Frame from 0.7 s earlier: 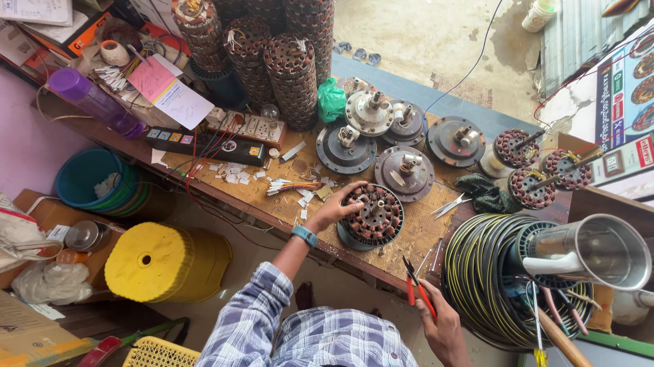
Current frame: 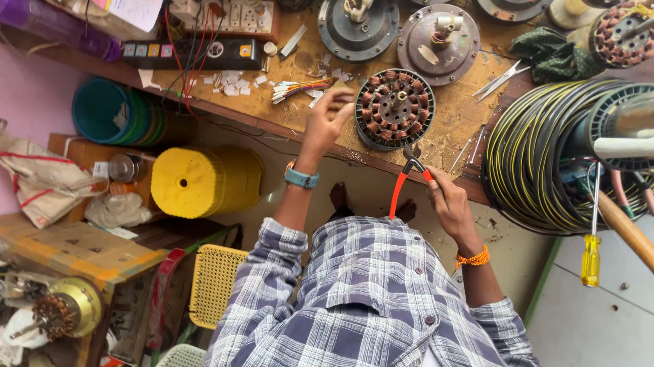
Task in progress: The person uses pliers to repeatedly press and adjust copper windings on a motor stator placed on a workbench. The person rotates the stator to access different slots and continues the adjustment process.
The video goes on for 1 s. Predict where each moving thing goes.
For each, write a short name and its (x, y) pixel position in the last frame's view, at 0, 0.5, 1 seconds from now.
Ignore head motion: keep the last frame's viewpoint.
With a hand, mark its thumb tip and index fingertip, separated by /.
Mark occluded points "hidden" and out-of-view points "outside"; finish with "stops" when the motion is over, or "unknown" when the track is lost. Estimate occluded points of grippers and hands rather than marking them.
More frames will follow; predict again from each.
red-handled pliers: (411, 171) (403, 171) (395, 162)
motor stator with copper windings: (394, 107) (389, 122) (385, 113)
left hand: (353, 107)/(351, 91) (412, 116)/(411, 93) (407, 107)/(409, 68)
right hand: (433, 181)/(429, 165) (426, 171)/(420, 160) (417, 163)/(413, 158)

